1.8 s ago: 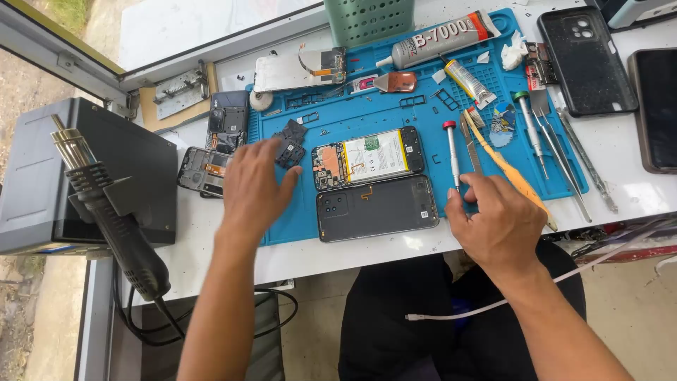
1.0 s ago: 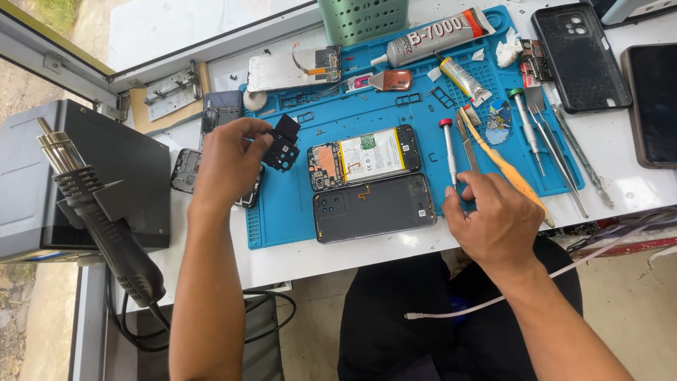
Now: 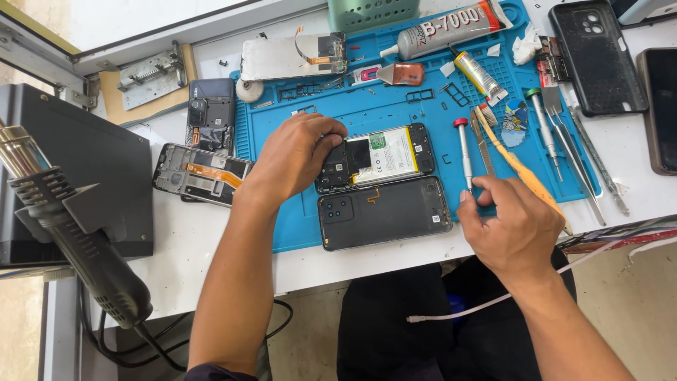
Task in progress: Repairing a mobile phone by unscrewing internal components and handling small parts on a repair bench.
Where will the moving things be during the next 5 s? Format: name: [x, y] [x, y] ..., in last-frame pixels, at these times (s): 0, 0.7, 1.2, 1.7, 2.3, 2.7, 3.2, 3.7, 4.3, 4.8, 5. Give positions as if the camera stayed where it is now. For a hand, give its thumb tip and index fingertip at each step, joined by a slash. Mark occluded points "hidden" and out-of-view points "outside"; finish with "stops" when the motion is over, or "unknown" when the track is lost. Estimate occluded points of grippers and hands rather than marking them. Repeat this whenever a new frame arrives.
left hand: [339, 136]/[344, 140] [351, 163]/[345, 136] [344, 167]/[341, 133] [344, 170]/[339, 136] [343, 170]/[328, 136] [343, 171]/[327, 152] [343, 173]/[330, 150] [342, 170]/[335, 155] [334, 177]/[334, 140] [339, 186]/[333, 154] [339, 187]/[333, 155]

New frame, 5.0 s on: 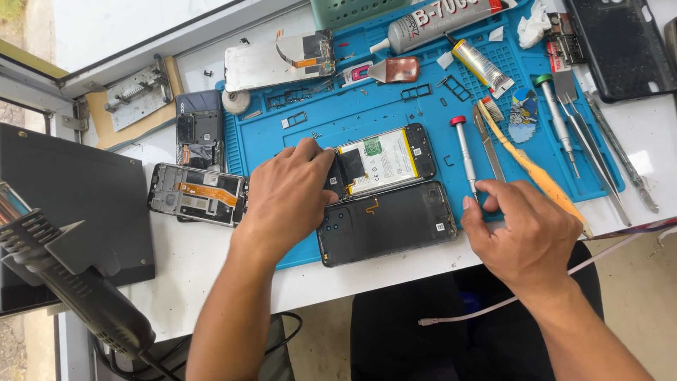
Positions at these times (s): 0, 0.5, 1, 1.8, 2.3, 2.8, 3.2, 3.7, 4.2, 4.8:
silver screwdriver with red cap: [465, 153] [465, 153] [465, 153] [465, 153] [465, 153] [465, 153] [465, 153] [473, 141] [454, 114] [508, 146]
left hand: [336, 198]/[327, 165] [315, 201]/[320, 148] [326, 210]/[324, 147] [329, 220]/[329, 159] [331, 175]/[327, 153] [274, 130]/[274, 130] [299, 128]/[298, 129] [306, 114]/[302, 128] [299, 106]/[297, 119] [306, 112]/[303, 125]
right hand: [476, 195]/[479, 190] [477, 195]/[479, 190] [475, 194]/[479, 189] [471, 197]/[480, 190] [473, 196]/[481, 193] [491, 195]/[490, 193] [475, 168]/[480, 148] [471, 136]/[480, 85] [454, 101]/[445, 58] [504, 128]/[486, 100]

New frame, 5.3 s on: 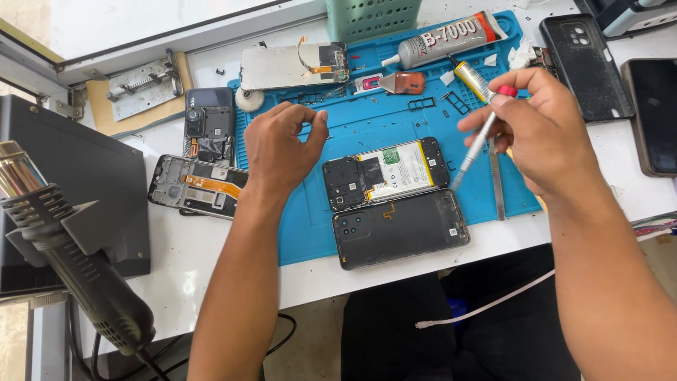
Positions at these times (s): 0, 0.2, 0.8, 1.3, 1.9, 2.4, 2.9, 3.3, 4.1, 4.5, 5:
silver screwdriver with red cap: [479, 140] [436, 118] [371, 114] [367, 115] [359, 116] [362, 117] [366, 118] [356, 118] [409, 101] [414, 96] [419, 99]
left hand: [325, 114]/[317, 128] [320, 110]/[311, 126] [308, 108]/[309, 126] [308, 109]/[308, 127] [297, 105]/[302, 127] [299, 105]/[303, 126] [298, 105]/[302, 126] [299, 104]/[303, 122] [364, 149]/[367, 122] [370, 144]/[369, 128] [371, 141]/[370, 131]
right hand: [498, 100]/[491, 92] [460, 87]/[464, 78] [389, 99]/[404, 81] [384, 99]/[398, 88] [368, 102]/[384, 104] [370, 98]/[384, 103] [373, 99]/[387, 101] [359, 101]/[375, 106] [419, 73]/[431, 73] [406, 94]/[429, 59] [415, 92]/[437, 63]

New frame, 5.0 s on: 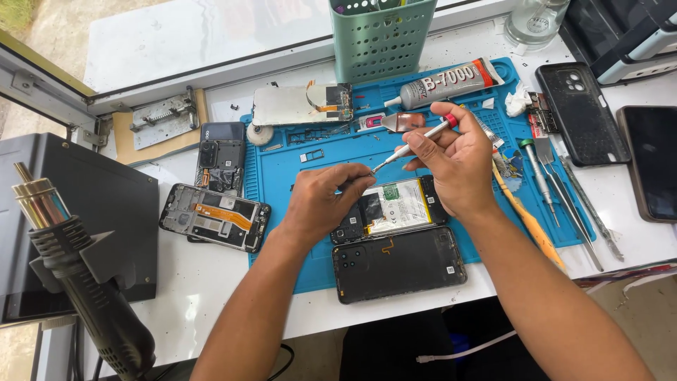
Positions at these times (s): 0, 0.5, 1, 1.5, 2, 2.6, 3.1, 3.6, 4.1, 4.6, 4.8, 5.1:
silver screwdriver with red cap: [416, 144] [417, 145] [419, 144] [417, 149] [395, 165] [388, 172] [379, 174] [365, 164] [354, 165] [346, 164] stops
tiny screw: [372, 173] [371, 172] [371, 170] [370, 173] [357, 188] [354, 194] hidden hidden hidden hidden hidden hidden
left hand: [371, 178]/[371, 169] [369, 179]/[370, 171] [367, 177]/[370, 171] [364, 179]/[367, 175] [347, 190]/[357, 186] [330, 200]/[329, 199] [334, 209]/[327, 197] [329, 235]/[328, 210] [328, 235]/[326, 207] [322, 234]/[321, 205] [325, 236]/[327, 205] [326, 238]/[327, 206]
right hand: [414, 136]/[435, 108] [415, 137]/[436, 110] [420, 135]/[442, 108] [413, 149]/[444, 112] [390, 167]/[411, 131] [381, 176]/[396, 137] [372, 178]/[381, 138] [356, 171]/[346, 128] [353, 173]/[326, 128] [349, 175]/[316, 133] [349, 175]/[315, 131] [350, 176]/[321, 130]

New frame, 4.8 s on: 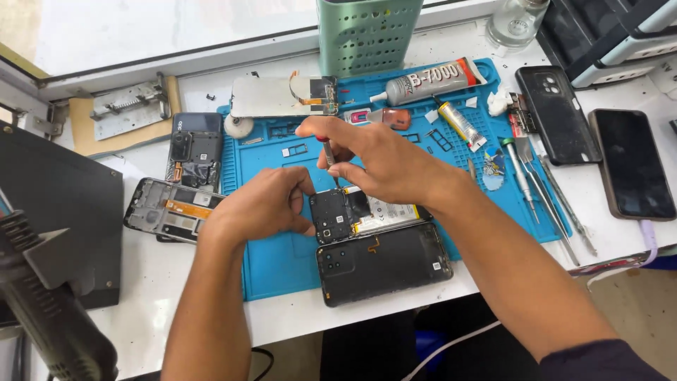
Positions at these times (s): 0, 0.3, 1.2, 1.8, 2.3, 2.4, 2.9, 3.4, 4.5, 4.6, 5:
yellow-orange toothbrush: [504, 206] [504, 206] [504, 206] [478, 209] [495, 209] [504, 209] stops
left hand: [307, 234]/[309, 202] [308, 236]/[309, 203] [347, 180]/[344, 185] [346, 179]/[339, 186] [348, 183]/[339, 189] [348, 182]/[337, 191] [337, 176]/[334, 179] [316, 184]/[298, 202] [321, 192]/[303, 202] [320, 191]/[301, 202] [324, 194]/[314, 198]
right hand: [334, 170]/[299, 122] [335, 171]/[306, 121] [343, 161]/[310, 122] [481, 218]/[484, 218] [446, 178]/[449, 144] [388, 177]/[391, 113] [319, 153]/[305, 119] [319, 175]/[310, 133] [321, 174]/[317, 136] [322, 175]/[317, 134] [327, 174]/[316, 136]

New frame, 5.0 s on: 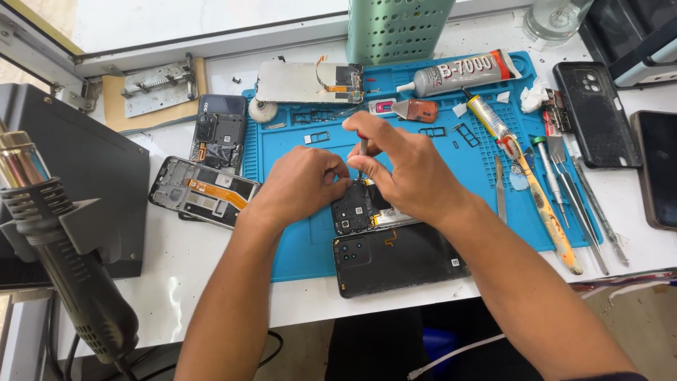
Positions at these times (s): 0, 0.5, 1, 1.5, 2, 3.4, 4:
silver screwdriver with red cap: [364, 151] [381, 136] [395, 124] [403, 118] [406, 115] [380, 149] [374, 156]
left hand: [346, 183]/[335, 186] [354, 178]/[357, 173] [364, 173]/[359, 178] [358, 169]/[358, 173] [355, 163]/[360, 168] [338, 164]/[351, 176] [341, 168]/[345, 184]
right hand: [352, 161]/[344, 121] [372, 146]/[372, 96] [385, 129]/[399, 80] [397, 120]/[415, 67] [400, 117]/[422, 66] [367, 170]/[362, 125] [365, 174]/[355, 134]

